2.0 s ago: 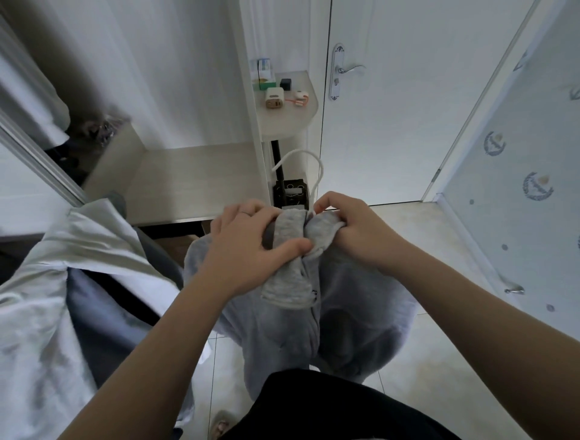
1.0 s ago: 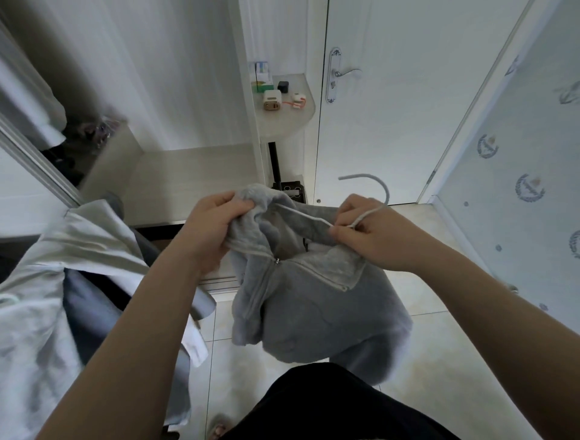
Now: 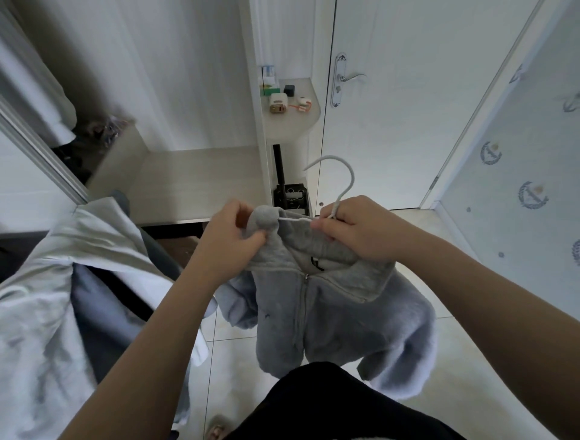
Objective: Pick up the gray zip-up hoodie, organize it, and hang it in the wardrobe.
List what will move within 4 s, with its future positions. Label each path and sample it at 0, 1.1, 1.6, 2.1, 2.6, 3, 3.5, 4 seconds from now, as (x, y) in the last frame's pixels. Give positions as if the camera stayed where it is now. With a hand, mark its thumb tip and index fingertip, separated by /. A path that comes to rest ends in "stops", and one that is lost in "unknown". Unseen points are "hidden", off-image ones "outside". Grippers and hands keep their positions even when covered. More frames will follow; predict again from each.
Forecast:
gray zip-up hoodie: (322, 304) (286, 270) (236, 159) outside outside outside outside outside
white wire hanger: (330, 220) (280, 148) outside outside outside outside outside outside
left hand: (266, 230)/(260, 218) (225, 167)/(216, 169) (145, 18)/(144, 32) outside outside outside outside outside
right hand: (312, 220)/(339, 240) (344, 188)/(358, 209) (245, 44)/(220, 34) outside outside outside outside outside

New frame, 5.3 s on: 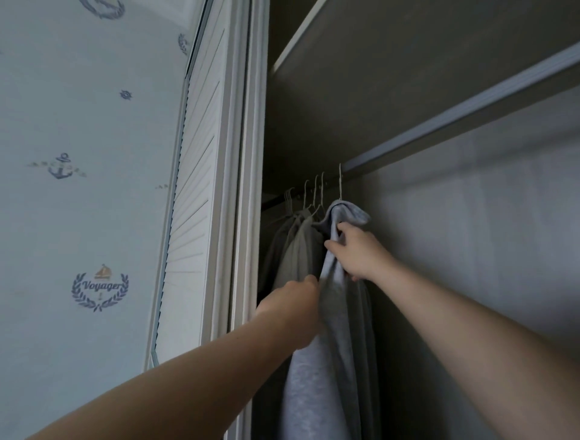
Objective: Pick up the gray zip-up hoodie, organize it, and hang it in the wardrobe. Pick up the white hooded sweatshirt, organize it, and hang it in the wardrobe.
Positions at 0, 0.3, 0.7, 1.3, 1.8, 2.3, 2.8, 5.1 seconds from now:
gray zip-up hoodie: (335, 331) (340, 352) (340, 352) hidden hidden hidden hidden hidden
left hand: (304, 319)/(312, 293) (299, 291)/(297, 276) outside/(3, 328) unknown
right hand: (326, 239)/(332, 232) (326, 253)/(331, 219) (62, 395)/(109, 290) unknown

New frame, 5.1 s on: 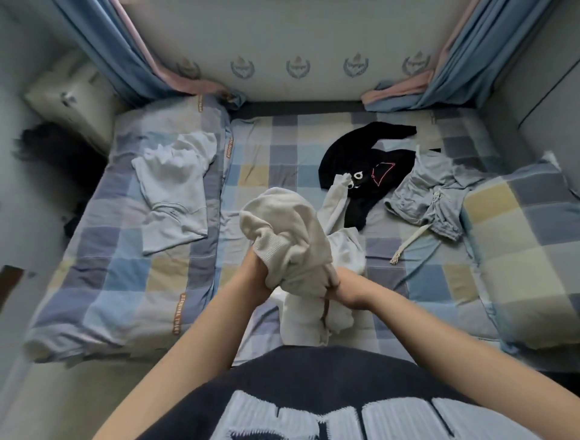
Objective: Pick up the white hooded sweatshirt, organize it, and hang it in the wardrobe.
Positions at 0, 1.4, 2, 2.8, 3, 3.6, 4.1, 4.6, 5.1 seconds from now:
white hooded sweatshirt with blue letters: (299, 263) (302, 239) (348, 249) (319, 229) (301, 258) (341, 241) (335, 243) (327, 246) (328, 245)
left hand: (271, 240)/(281, 242) (282, 170)/(295, 174) (310, 227)/(305, 221) (287, 199)/(294, 215) (287, 195)/(295, 202) (341, 237)/(335, 209) (326, 240)/(315, 235) (287, 177)/(299, 186) (287, 187)/(290, 185)
right hand: (313, 298)/(312, 292) (321, 251)/(323, 246) (350, 179)/(345, 190) (362, 158)/(354, 162) (304, 273)/(314, 229) (352, 167)/(356, 178) (356, 178)/(365, 175) (383, 243)/(385, 248) (350, 213)/(348, 215)

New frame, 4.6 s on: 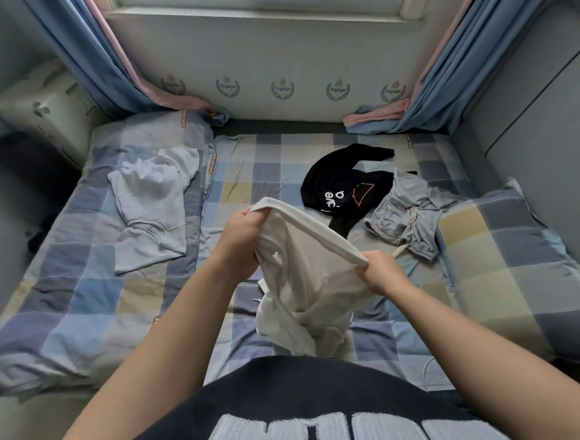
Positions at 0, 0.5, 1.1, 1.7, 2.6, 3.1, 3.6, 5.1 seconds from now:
white hooded sweatshirt with blue letters: (306, 277) (307, 276) (305, 273) (289, 280) (311, 281) (292, 290) (303, 293) (328, 292)
left hand: (268, 207)/(279, 215) (268, 216)/(271, 213) (278, 227)/(289, 241) (272, 205)/(281, 210) (304, 243)/(307, 256) (263, 213)/(272, 226) (260, 242)/(273, 249) (302, 263)/(278, 235)
right hand: (362, 269)/(364, 275) (330, 241)/(328, 244) (329, 181)/(318, 176) (306, 286)/(306, 284) (335, 201)/(335, 195) (309, 276)/(306, 273) (329, 211)/(329, 204) (329, 229)/(321, 229)

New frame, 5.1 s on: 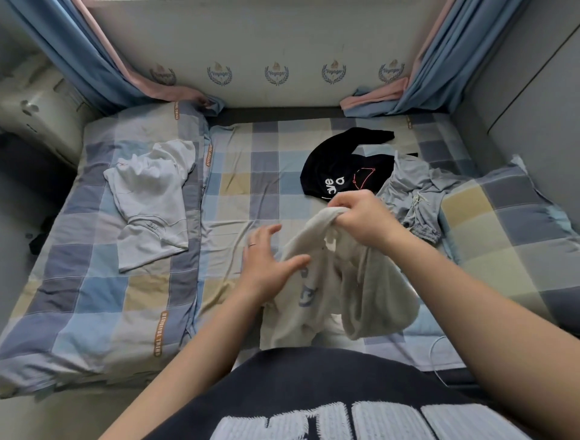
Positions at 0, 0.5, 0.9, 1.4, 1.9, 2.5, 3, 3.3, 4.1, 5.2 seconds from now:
white hooded sweatshirt with blue letters: (335, 281) (312, 270) (311, 267) (328, 270) (332, 298) (329, 324) (306, 346) (327, 390) hidden hidden
left hand: (307, 253)/(281, 226) (285, 232)/(291, 236) (290, 240)/(317, 248) (294, 294)/(296, 289) (280, 314)/(284, 298) (278, 361)/(289, 347) (273, 318)/(283, 328) (309, 363)/(316, 364) unknown
right hand: (334, 217)/(326, 217) (357, 227)/(366, 208) (317, 273)/(312, 285) (381, 246)/(378, 217) (399, 301)/(388, 281) (379, 328)/(365, 335) (376, 394)/(355, 390) outside unknown

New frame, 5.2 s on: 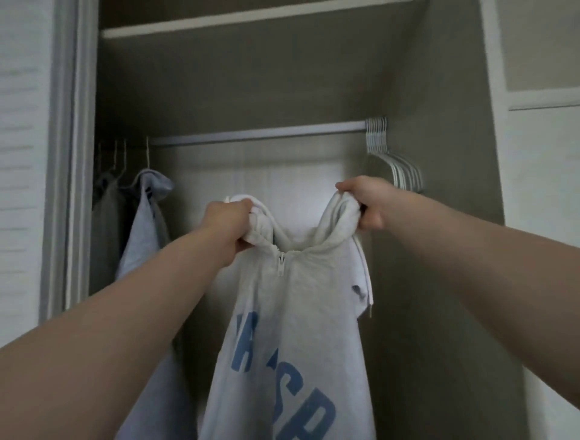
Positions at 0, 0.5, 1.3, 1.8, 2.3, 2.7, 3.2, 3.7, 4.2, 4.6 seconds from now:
white hooded sweatshirt with blue letters: (295, 331) (291, 304) (287, 272) (287, 312) outside outside hidden hidden hidden hidden
white wire hanger: hidden hidden (361, 168) (368, 169) outside hidden hidden hidden hidden hidden
right hand: (334, 190)/(337, 193) (357, 157)/(356, 143) (387, 137)/(386, 132) (394, 155)/(385, 162) outside/(579, 296) unknown

